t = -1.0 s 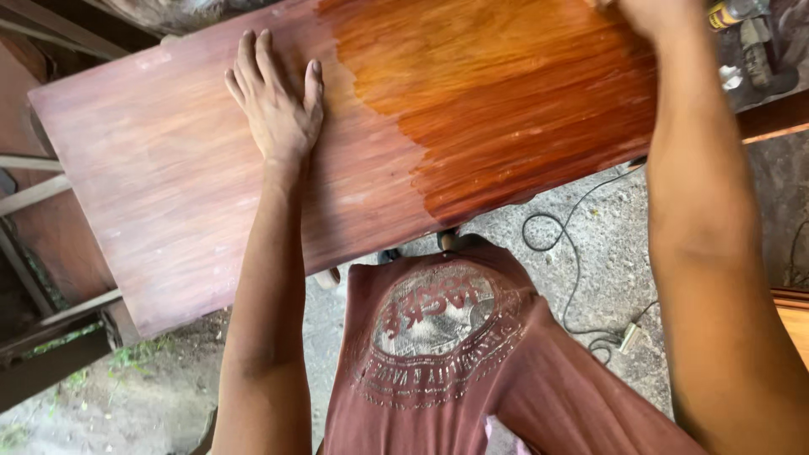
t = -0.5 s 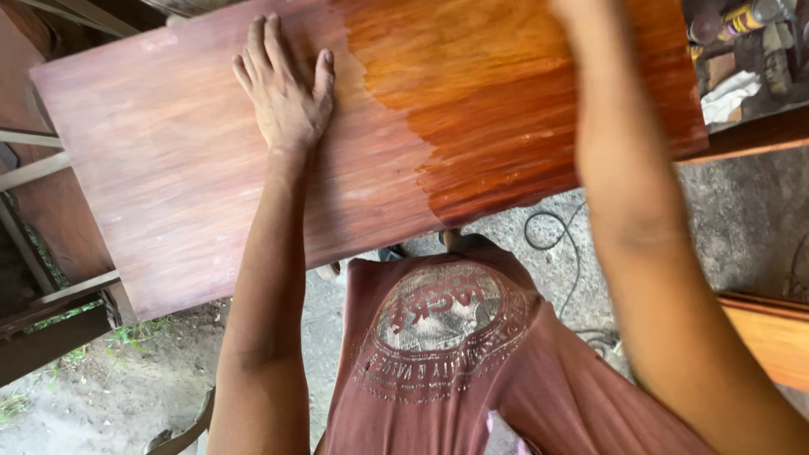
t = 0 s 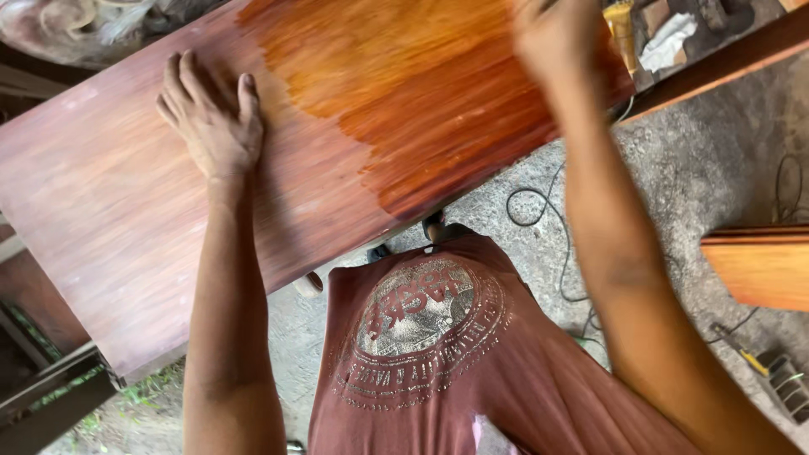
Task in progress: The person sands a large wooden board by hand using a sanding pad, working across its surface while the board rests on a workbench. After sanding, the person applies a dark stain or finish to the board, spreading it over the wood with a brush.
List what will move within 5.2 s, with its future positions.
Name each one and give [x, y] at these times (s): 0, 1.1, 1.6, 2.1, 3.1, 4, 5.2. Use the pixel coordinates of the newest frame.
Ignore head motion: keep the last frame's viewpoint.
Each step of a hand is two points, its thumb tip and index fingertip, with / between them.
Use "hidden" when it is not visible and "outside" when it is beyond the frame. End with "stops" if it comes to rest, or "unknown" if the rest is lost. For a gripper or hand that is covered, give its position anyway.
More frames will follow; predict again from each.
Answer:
large reddish wooden board: [322, 145] [326, 122] [333, 139] [358, 156] [407, 127] [329, 176] [311, 153]
yellow-handled paintbrush: hidden [686, 173] [583, 66] [521, 13] hidden [417, 188] [626, 67]
left hand: [247, 77]/[186, 51] [257, 150]/[210, 122] [268, 156]/[223, 153] [267, 185]/[219, 183] [263, 161]/[225, 165] [206, 242]/[158, 237] [178, 255]/[145, 250]

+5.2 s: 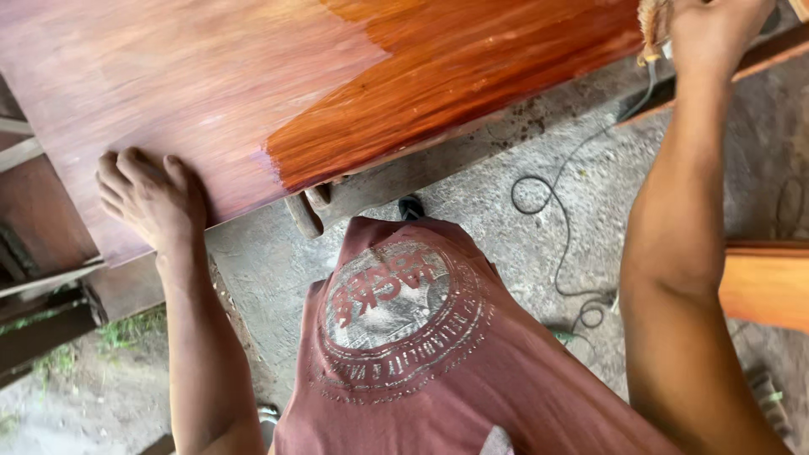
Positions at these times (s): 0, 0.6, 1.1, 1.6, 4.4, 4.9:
large reddish wooden board: [322, 70] [290, 98] [256, 135] [222, 138] [215, 18] [222, 21]
yellow-handled paintbrush: [662, 19] [493, 16] [373, 148] [280, 171] hidden hidden
left hand: [167, 170]/[132, 158] [165, 216]/[137, 194] [158, 231]/[129, 217] [136, 257]/[140, 248] [138, 240]/[146, 240] [139, 241]/[145, 239]
right hand: outside [451, 6]/[462, 1] [346, 123]/[334, 149] [255, 158]/[251, 168] unknown

